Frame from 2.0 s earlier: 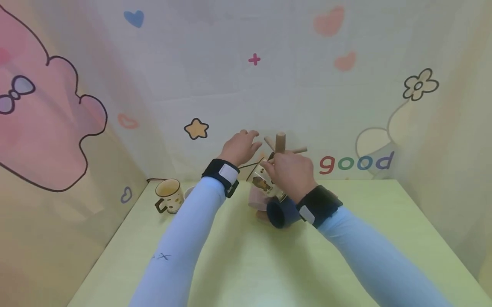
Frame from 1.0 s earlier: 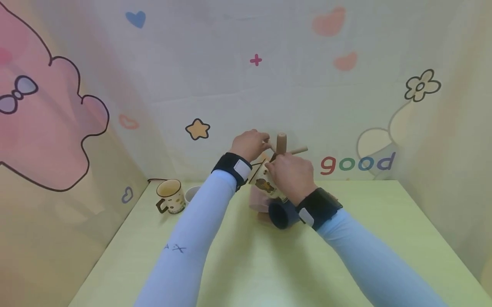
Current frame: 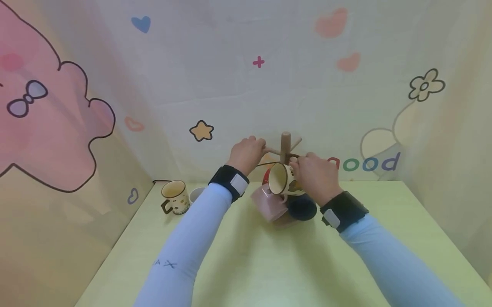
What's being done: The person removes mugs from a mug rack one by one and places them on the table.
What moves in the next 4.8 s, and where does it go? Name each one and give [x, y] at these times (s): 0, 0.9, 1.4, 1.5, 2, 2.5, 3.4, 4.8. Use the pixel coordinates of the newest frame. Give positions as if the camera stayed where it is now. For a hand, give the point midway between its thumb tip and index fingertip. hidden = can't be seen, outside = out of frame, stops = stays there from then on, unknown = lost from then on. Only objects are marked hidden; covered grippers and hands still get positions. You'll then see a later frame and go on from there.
cream patterned mug: [283, 179] [292, 178] [296, 176] [297, 176] [300, 175] [300, 175] [300, 175] [311, 174]
pink mug: [269, 204] [275, 207] [279, 209] stops
red mug: [267, 177] [267, 182] [267, 185] stops
dark blue mug: [302, 207] [306, 201] [308, 199] [308, 198] [308, 197] [306, 193] stops
left hand: [267, 152] [270, 155] [272, 158] [272, 158] [272, 160] [265, 170] [252, 223] [253, 230]
right hand: [296, 168] [304, 164] [307, 160] [307, 160] [307, 158] [322, 156] [308, 178] [311, 174]

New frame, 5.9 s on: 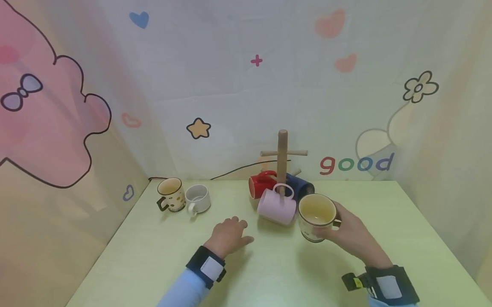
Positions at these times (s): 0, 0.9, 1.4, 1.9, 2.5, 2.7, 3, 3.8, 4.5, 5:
cream patterned mug: [317, 217] [294, 265] [291, 267] [281, 257] [249, 228] [238, 217] [227, 202] [220, 193] [219, 193] [217, 190]
left hand: [253, 229] [280, 246] [277, 252] [268, 247] [240, 227] [232, 218] [225, 207] [222, 196] stops
right hand: [315, 210] [293, 252] [291, 254] [299, 240] [319, 237] [318, 237] stops

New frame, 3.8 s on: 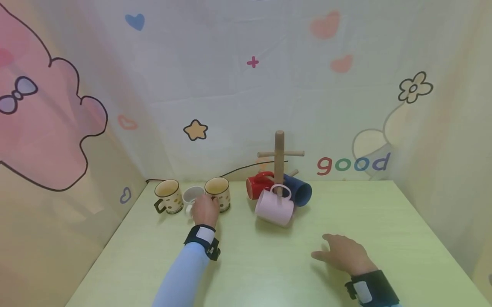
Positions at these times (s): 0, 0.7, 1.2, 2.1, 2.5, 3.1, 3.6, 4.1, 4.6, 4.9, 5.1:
dark blue mug: [298, 190] [298, 190] [298, 190] [298, 190] [298, 190] [298, 190] [298, 182] [298, 182] [298, 182] [296, 180] [294, 178]
left hand: [220, 198] [220, 198] [220, 201] [239, 198] [250, 174] [262, 168] [265, 171] [266, 171] stops
right hand: [316, 240] [315, 241] [313, 240] [308, 230] [295, 212] [280, 197] [278, 196] [277, 196] [277, 197] [285, 197] [289, 198]

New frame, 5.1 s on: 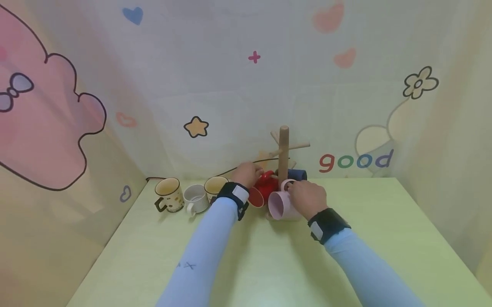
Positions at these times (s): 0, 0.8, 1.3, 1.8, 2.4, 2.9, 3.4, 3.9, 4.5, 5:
dark blue mug: [297, 176] [287, 174] [285, 173] [282, 173] [282, 174] [281, 174] [288, 178] stops
left hand: [266, 173] [265, 177] [266, 178] [266, 179] [266, 178] [266, 178] [257, 179] [250, 211] [250, 237] [252, 238]
right hand: [292, 196] [295, 189] [297, 187] [298, 185] [298, 185] [297, 185] [306, 185] [303, 200] [292, 202] [289, 202]

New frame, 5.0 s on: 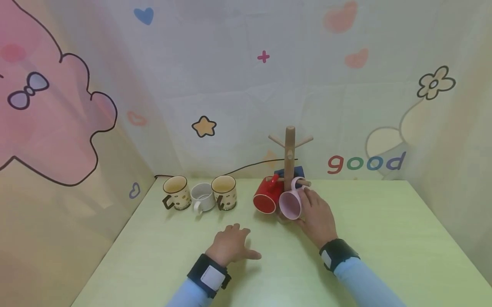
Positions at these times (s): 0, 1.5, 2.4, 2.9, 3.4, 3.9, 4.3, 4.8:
pink mug: [294, 203] [316, 209] [294, 270] [294, 270] [277, 252] [233, 232] [195, 220] [171, 218]
left hand: [258, 239] [260, 239] [282, 240] [280, 250] [262, 241] [224, 230] [192, 224] [169, 226]
right hand: [296, 203] [313, 205] [295, 247] [293, 245] [305, 231] [319, 244] stops

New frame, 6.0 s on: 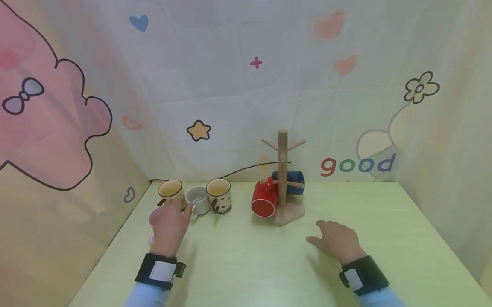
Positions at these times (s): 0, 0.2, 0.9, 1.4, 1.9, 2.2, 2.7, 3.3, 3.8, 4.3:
red mug: [264, 200] [264, 200] [264, 200] [266, 200] [280, 208] [284, 208] [285, 207] [274, 206] stops
dark blue mug: [291, 182] [291, 182] [291, 182] [290, 182] [280, 179] [278, 178] [275, 178] stops
left hand: [196, 201] [227, 197] [266, 179] [265, 183] [274, 191] [278, 192] [279, 193] [270, 169] stops
right hand: [312, 228] [310, 217] [299, 188] [300, 186] [305, 179] [305, 176] [305, 176] [280, 193] [278, 194] [282, 197]

